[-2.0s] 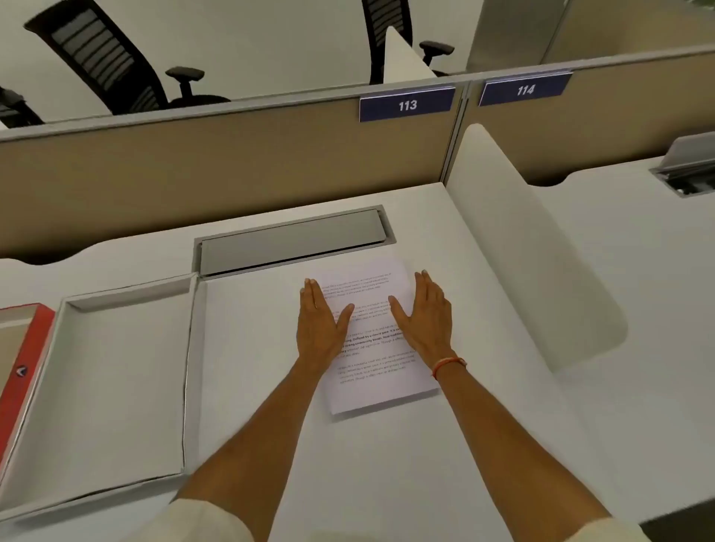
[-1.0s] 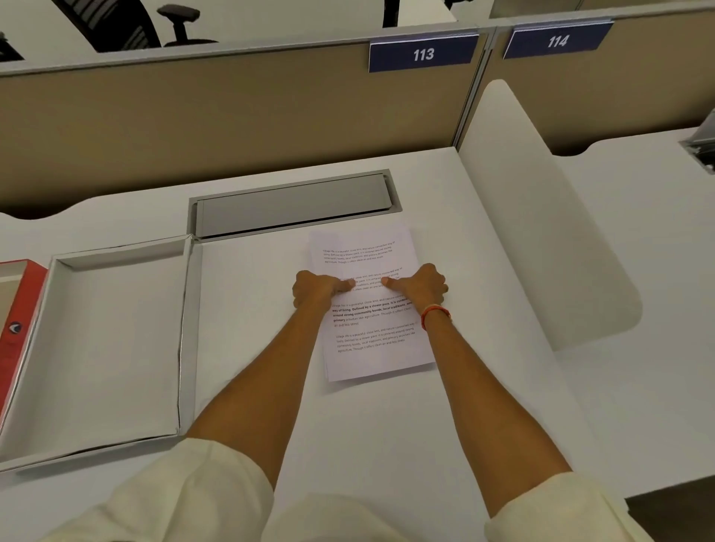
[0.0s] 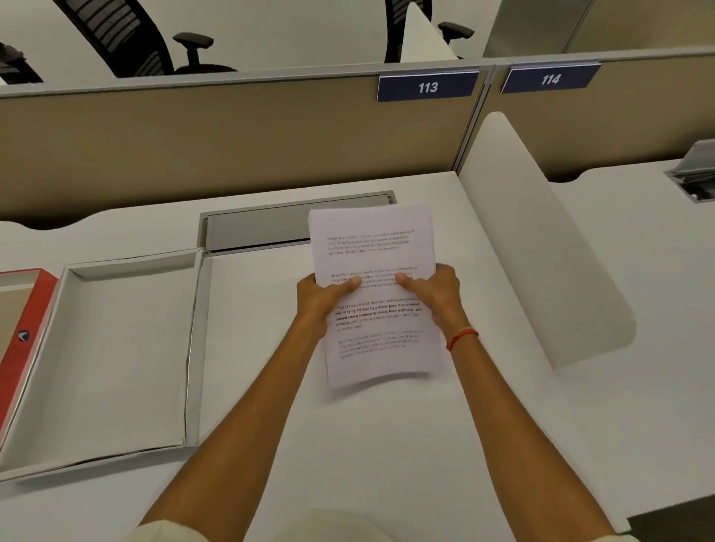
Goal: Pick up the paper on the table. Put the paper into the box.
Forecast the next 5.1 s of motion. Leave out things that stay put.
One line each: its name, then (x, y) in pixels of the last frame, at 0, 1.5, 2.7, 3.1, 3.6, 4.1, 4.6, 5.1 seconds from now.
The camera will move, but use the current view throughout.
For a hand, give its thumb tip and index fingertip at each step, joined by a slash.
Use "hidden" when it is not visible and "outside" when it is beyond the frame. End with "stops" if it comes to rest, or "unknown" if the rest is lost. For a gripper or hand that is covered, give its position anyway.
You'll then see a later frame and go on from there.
stack of printed paper: (378, 296) (377, 278) (236, 246) (138, 277) (52, 323) (85, 337) (98, 348) (106, 351)
left hand: (363, 283)/(347, 277) (351, 271)/(331, 246) (199, 226)/(169, 214) (102, 252)/(84, 235) (29, 299)/(18, 283) (67, 324)/(60, 309) (81, 335)/(71, 322) (85, 340)/(77, 328)
right hand: (396, 277)/(410, 271) (401, 269)/(415, 246) (270, 217)/(290, 204) (178, 246)/(201, 235) (99, 293)/(133, 279) (120, 314)/(160, 295) (136, 329)/(164, 308) (152, 329)/(159, 326)

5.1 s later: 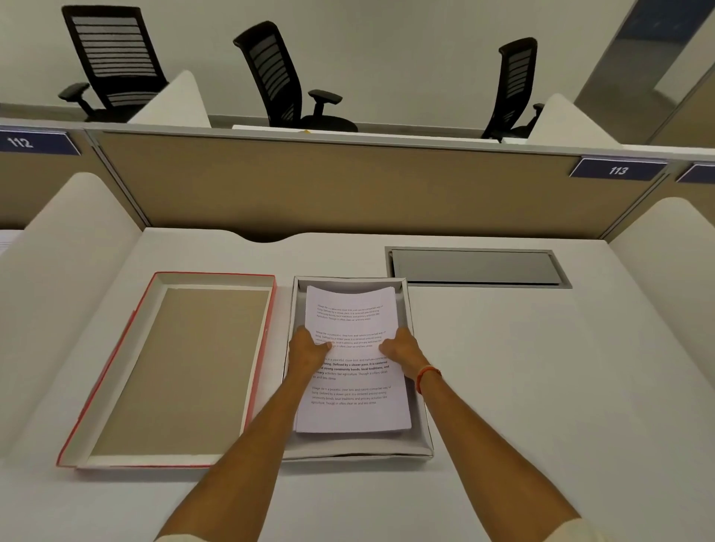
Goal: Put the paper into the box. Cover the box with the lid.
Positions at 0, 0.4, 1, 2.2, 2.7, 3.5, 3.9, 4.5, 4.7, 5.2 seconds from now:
left hand: (331, 344)/(316, 333) (321, 346)/(314, 338) (300, 337)/(308, 343) (346, 386)/(337, 398) (347, 391)/(360, 391) (338, 385)/(351, 388) (338, 385)/(352, 390) (277, 372)/(276, 377) (225, 365)/(225, 361) (137, 360)/(131, 347)
right hand: (384, 344)/(383, 342) (391, 339)/(394, 340) (401, 338)/(400, 338) (372, 285)/(371, 291) (354, 289)/(356, 296) (355, 295)/(350, 295) (355, 296)/(351, 296) (339, 308)/(320, 294) (309, 328)/(298, 309) (256, 368)/(271, 343)

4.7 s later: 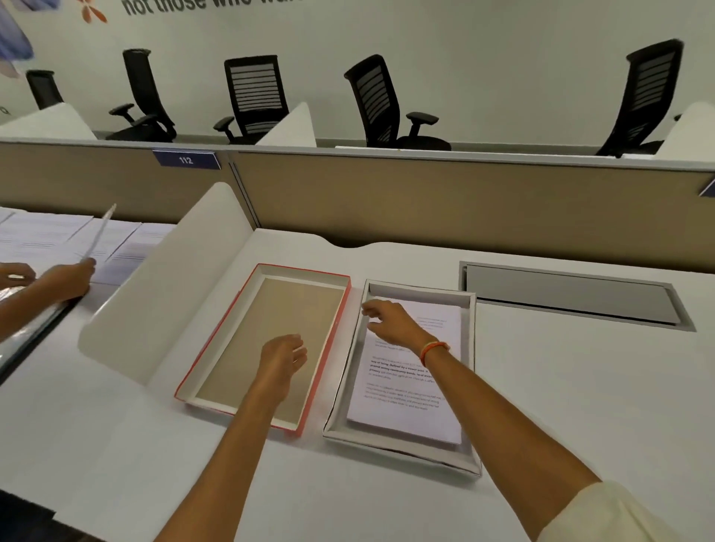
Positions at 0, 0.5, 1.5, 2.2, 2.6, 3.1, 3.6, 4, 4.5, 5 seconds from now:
red-edged box lid: (274, 343) (274, 343) (267, 329) (332, 337) (371, 349) (399, 358) (409, 366) (413, 370) stops
left hand: (297, 342)/(299, 340) (236, 328)/(233, 317) (215, 314)/(213, 305) (365, 320)/(338, 293) (341, 330)/(336, 329) (347, 355)/(345, 355) (355, 359)/(348, 348) (370, 364)/(351, 344) (367, 371)/(383, 340) (412, 341)/(397, 319)
right hand: (372, 324)/(365, 306) (322, 351)/(338, 333) (316, 375)/(323, 356) (359, 275)/(352, 286) (399, 293)/(412, 297) (453, 337)/(461, 348) (467, 355)/(478, 375) (470, 368)/(481, 371) (470, 377)/(475, 347) (500, 351)/(521, 332)

